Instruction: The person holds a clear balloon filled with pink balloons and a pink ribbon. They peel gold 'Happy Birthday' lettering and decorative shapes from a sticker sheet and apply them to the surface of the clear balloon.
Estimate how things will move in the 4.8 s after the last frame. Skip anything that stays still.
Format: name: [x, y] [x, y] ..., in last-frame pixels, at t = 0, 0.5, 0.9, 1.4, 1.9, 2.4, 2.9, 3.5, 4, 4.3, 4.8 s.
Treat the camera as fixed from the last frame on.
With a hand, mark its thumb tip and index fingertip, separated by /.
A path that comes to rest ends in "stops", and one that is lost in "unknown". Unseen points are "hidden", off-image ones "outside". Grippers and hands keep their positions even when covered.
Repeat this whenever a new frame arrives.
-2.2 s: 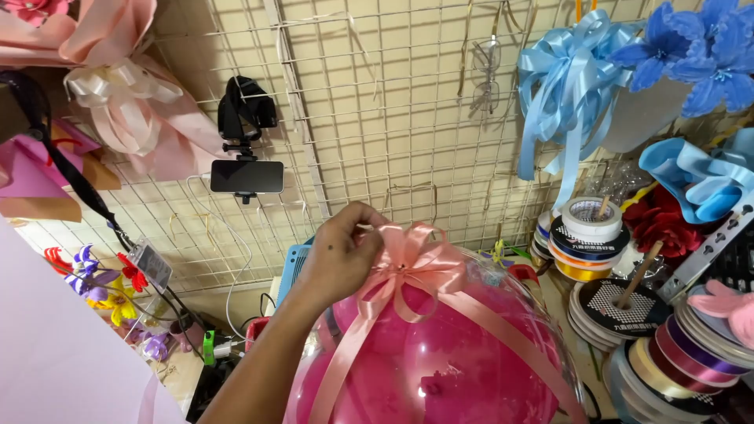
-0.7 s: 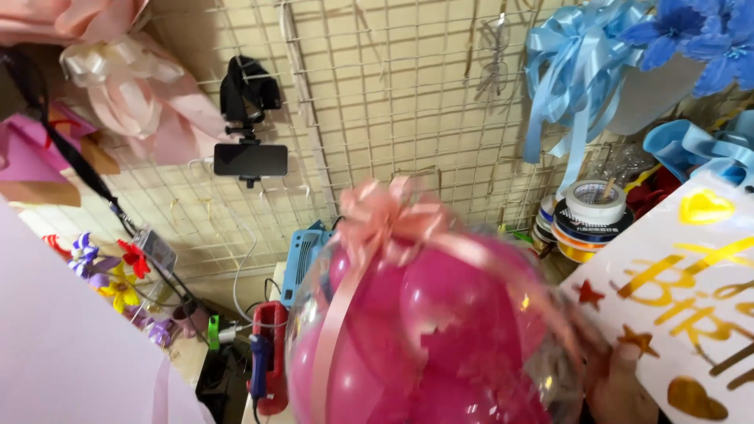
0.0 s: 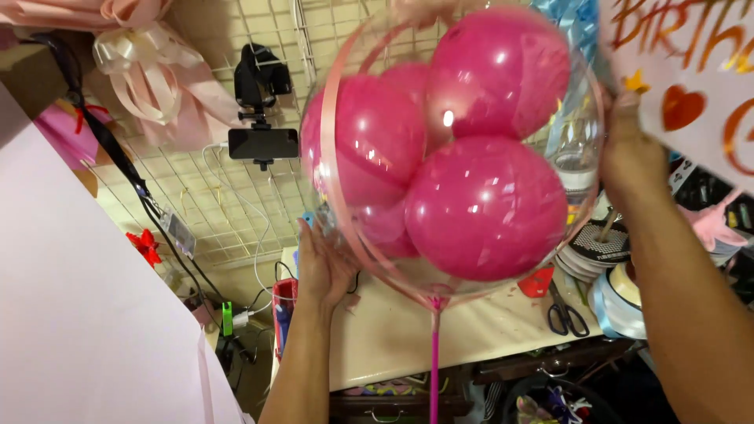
clear balloon with pink balloons and ribbon: [450, 151] [431, 182] [414, 202] [420, 202] [428, 222] [436, 248] [438, 253] [436, 247] [433, 248] [431, 248] [495, 253]
gold Happy Birthday sticker sheet: [695, 71] outside outside [474, 197] [473, 215] [596, 184] [626, 202] [562, 212] [548, 223] [549, 220] [552, 227]
left hand: [300, 218]/[338, 198] [432, 317]/[442, 322] [430, 319]/[437, 319] [448, 352]/[455, 354] [447, 370]/[455, 371] [445, 362]/[450, 362] [444, 362]/[447, 362] [442, 356]/[445, 364] [448, 359]/[441, 365] [447, 357]/[439, 365] [490, 382]/[482, 391]
right hand: [628, 85]/[601, 129] [666, 139]/[633, 160] outside/[740, 164] [450, 266]/[447, 290] [448, 273]/[442, 304] [578, 250]/[555, 274] [562, 263]/[533, 272] [527, 272]/[503, 289] [520, 277]/[496, 299] [519, 279]/[497, 300] [516, 288]/[493, 305]

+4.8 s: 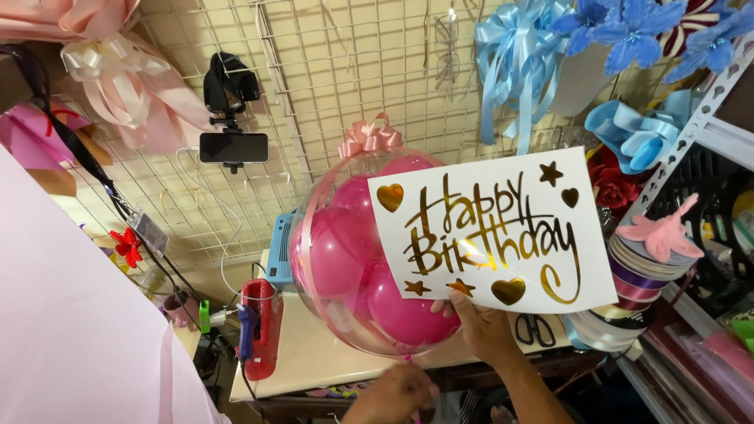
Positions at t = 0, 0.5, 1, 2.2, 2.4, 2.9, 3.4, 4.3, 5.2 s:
gold Happy Birthday sticker sheet: [492, 232] [473, 237] [456, 237] [456, 246] [455, 247] [451, 246] [450, 248] [427, 320] [434, 332]
left hand: [433, 387]/[426, 397] [378, 255]/[380, 239] [372, 258]/[376, 243] [375, 266]/[378, 253] [372, 268]/[376, 255] [372, 270]/[375, 257] [370, 272]/[373, 259] [429, 259]/[440, 239] [420, 259]/[438, 243]
right hand: [455, 293]/[435, 309] [493, 300]/[491, 270] [564, 261]/[580, 234] [560, 258]/[574, 240] [559, 258]/[573, 241] [557, 260]/[572, 242] [555, 259]/[566, 243] [438, 259]/[433, 238] [422, 250]/[415, 240]

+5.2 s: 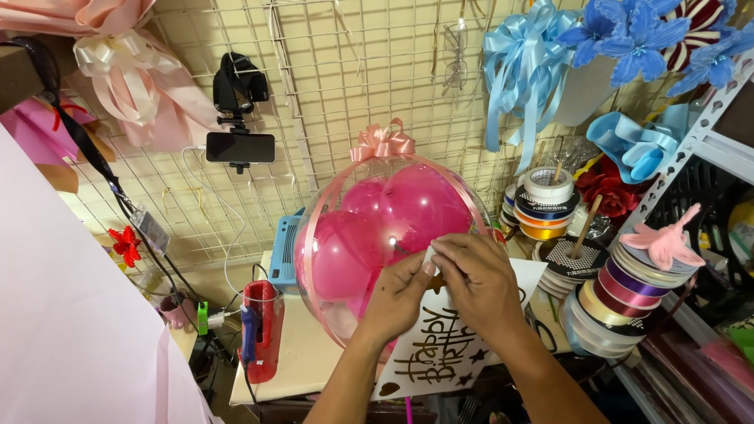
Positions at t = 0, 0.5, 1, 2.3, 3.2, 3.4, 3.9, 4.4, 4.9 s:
gold Happy Birthday sticker sheet: [448, 336] [440, 349] [448, 354] [460, 331] [460, 365] [459, 385] [474, 341] [483, 366] [484, 372]
left hand: [433, 263]/[451, 248] [433, 277]/[446, 259] [444, 290]/[465, 272] [449, 312]/[476, 304] [450, 316]/[468, 304] [454, 319]/[475, 307] [464, 333]/[480, 336] [471, 339]/[485, 301] [474, 341]/[484, 304]
right hand: [437, 255]/[430, 244] [442, 273]/[439, 264] [453, 287]/[450, 277] [459, 306]/[461, 304] [454, 316]/[459, 315] [456, 315]/[462, 317] [473, 318]/[472, 290] [483, 319]/[473, 292] [485, 322]/[474, 293]

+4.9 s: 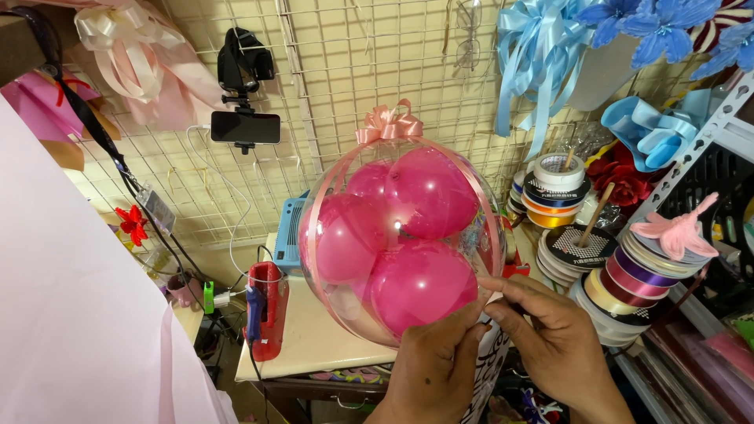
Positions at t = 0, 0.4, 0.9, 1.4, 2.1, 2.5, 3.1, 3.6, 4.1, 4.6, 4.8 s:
gold Happy Birthday sticker sheet: [489, 359] [492, 373] [463, 332] [463, 295] [448, 268] [460, 307] [464, 324] [463, 323] [449, 316] [450, 302] [450, 303]
left hand: [480, 328]/[491, 292] [477, 310]/[489, 294] [452, 261]/[459, 269] [381, 207]/[430, 225] [376, 296]/[380, 304] [430, 244]/[449, 242] [457, 228]/[462, 229] [453, 236]/[456, 237] [441, 228]/[438, 235] [435, 229]/[432, 233] [434, 228]/[430, 234]
right hand: [491, 309]/[481, 280] [478, 306]/[466, 282] [457, 271]/[456, 260] [536, 187]/[529, 183] [553, 194]/[554, 186] [485, 234]/[469, 230] [475, 235]/[456, 226] [471, 241]/[454, 239] [478, 255]/[465, 244] [485, 273]/[482, 280] [485, 279]/[483, 285]

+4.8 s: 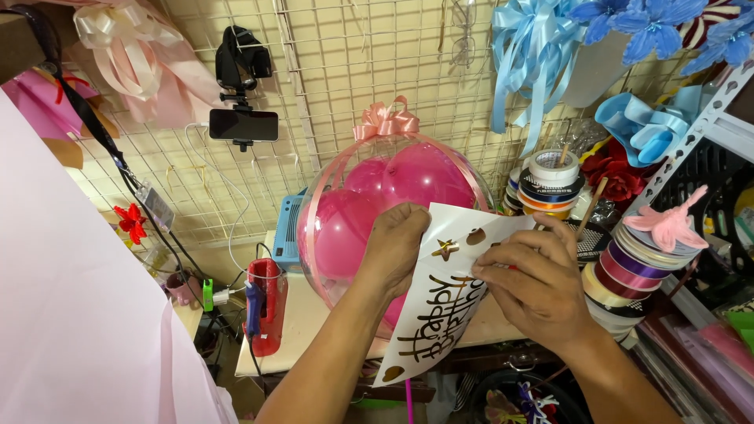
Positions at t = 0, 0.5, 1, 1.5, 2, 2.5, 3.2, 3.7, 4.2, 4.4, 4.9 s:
gold Happy Birthday sticker sheet: [445, 294] [453, 295] [457, 290] [459, 294] [476, 299] [485, 289] [493, 317] [480, 301] stops
left hand: [430, 222]/[426, 227] [425, 219]/[425, 223] [422, 217]/[424, 223] [432, 227]/[438, 236] [425, 230]/[429, 240] [436, 248]/[438, 252] [441, 248]/[444, 255] [433, 255]/[438, 259] [443, 264]/[447, 269] stops
right hand: [480, 270]/[478, 276] [482, 280]/[479, 285] [485, 285]/[480, 287] [495, 266]/[488, 265] [495, 275]/[511, 267] [497, 297]/[494, 293] [493, 271]/[495, 268] [495, 296]/[510, 299] [483, 308]/[513, 307] [483, 306]/[514, 309] [488, 306]/[515, 315]

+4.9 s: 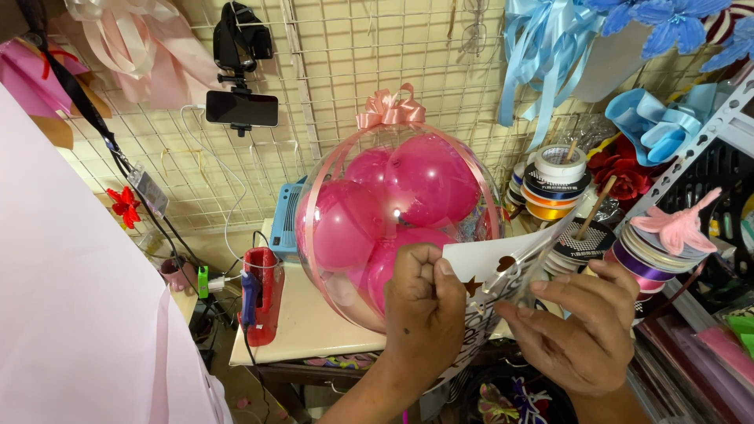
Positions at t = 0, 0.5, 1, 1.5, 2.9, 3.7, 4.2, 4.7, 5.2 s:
gold Happy Birthday sticker sheet: [485, 300] [490, 308] [491, 306] [490, 316] [431, 321] [443, 219] [450, 223] [453, 235] [452, 234]
left hand: [444, 263]/[448, 271] [428, 255]/[435, 266] [414, 255]/[423, 264] [429, 269]/[437, 279] [410, 206]/[438, 218] [322, 226]/[326, 215] [321, 222]/[329, 213] [334, 219]/[341, 206] [333, 224]/[342, 211]
right hand: [493, 308]/[522, 318] [502, 306]/[518, 318] [506, 314]/[519, 321] [519, 310]/[529, 344] [486, 194]/[482, 197] [583, 138]/[591, 135] [597, 138]/[605, 138] [596, 159]/[600, 158] [589, 169]/[599, 163]

